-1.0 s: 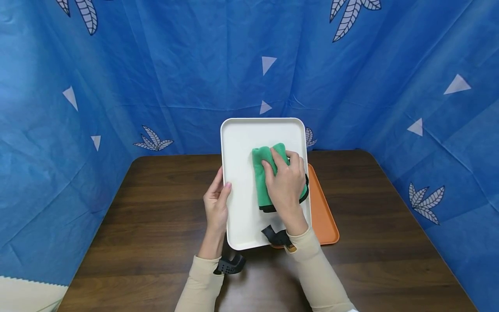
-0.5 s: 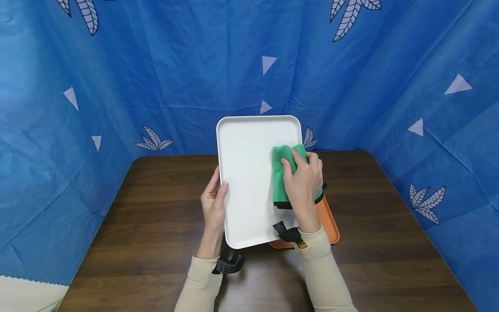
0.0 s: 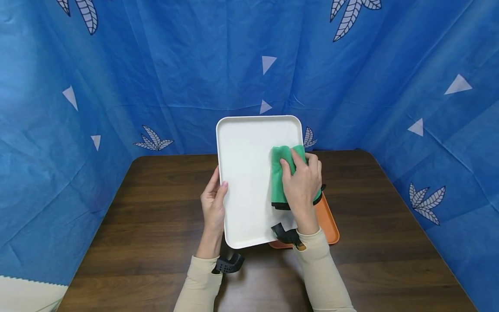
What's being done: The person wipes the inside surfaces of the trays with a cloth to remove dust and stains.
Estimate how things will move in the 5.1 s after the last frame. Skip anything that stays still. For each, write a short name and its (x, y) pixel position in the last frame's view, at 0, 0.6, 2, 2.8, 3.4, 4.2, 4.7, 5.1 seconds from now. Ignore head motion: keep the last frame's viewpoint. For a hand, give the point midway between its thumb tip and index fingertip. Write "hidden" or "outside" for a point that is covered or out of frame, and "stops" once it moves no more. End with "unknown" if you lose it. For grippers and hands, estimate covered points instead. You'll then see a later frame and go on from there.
green cloth with black trim: (292, 178) (281, 179) (254, 186) (275, 185) (294, 182) (289, 185) (273, 187) (260, 190)
right hand: (286, 153) (272, 155) (238, 164) (265, 161) (287, 159) (282, 161) (263, 163) (247, 167)

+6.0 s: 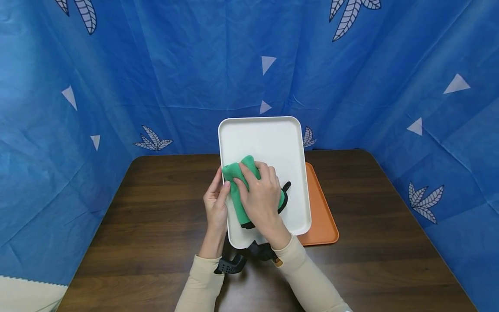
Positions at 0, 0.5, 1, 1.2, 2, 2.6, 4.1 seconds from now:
green cloth with black trim: (252, 192) (261, 192) (278, 190) (284, 189) (291, 188) (276, 192) (262, 199)
right hand: (235, 171) (247, 171) (267, 167) (275, 165) (285, 165) (266, 168) (246, 177)

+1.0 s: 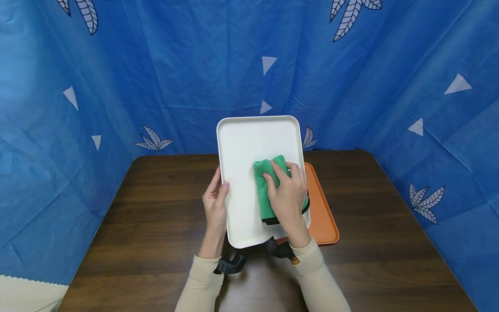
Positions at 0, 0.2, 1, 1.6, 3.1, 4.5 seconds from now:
green cloth with black trim: (278, 190) (285, 189) (292, 188) (276, 192) (262, 199) (289, 194)
right hand: (267, 167) (275, 165) (286, 165) (266, 168) (247, 177) (281, 172)

